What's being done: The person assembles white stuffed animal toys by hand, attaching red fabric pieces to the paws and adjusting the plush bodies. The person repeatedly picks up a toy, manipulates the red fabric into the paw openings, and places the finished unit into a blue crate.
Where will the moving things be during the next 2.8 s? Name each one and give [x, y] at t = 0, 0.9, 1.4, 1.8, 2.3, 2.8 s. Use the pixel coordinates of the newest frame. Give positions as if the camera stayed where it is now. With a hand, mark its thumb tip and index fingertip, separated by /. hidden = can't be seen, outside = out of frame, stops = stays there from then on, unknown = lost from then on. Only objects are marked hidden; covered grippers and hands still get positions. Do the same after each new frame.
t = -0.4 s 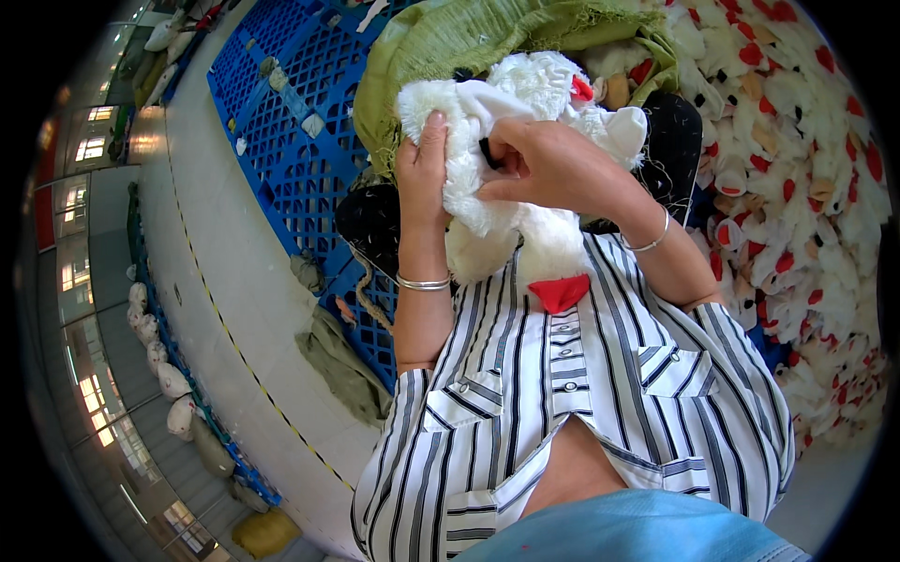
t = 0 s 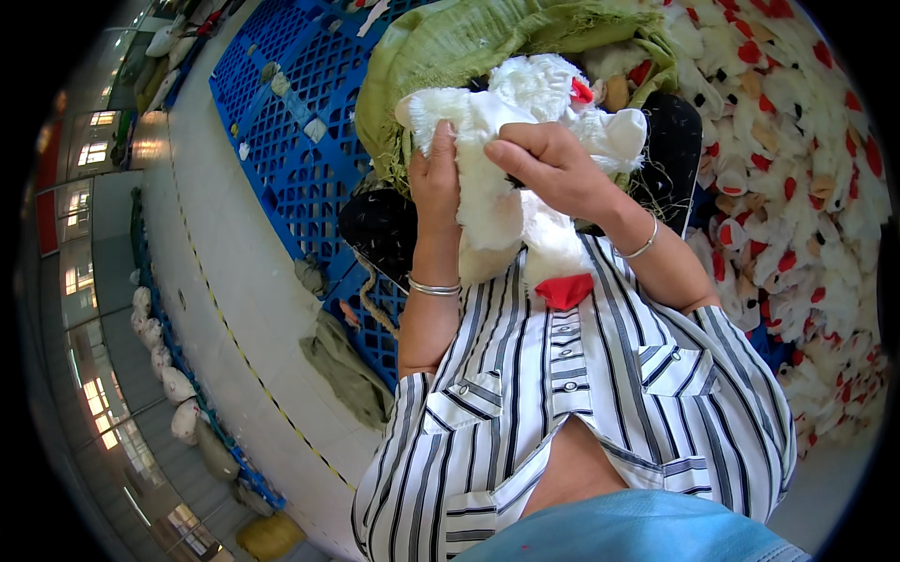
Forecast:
white plush lamb skin with red paws: [492, 194] [499, 189] [490, 92] [494, 121] [502, 120] [490, 105]
left hand: [438, 125]/[451, 115] [454, 133]/[461, 123] [369, 17]/[359, 24] [458, 108]/[451, 102] [474, 116]/[466, 105] [544, 143]/[534, 118]
right hand: [496, 144]/[515, 166] [521, 148]/[527, 167] [608, 7]/[583, 6] [591, 117]/[582, 104] [594, 123]/[587, 102] [566, 110]/[556, 98]

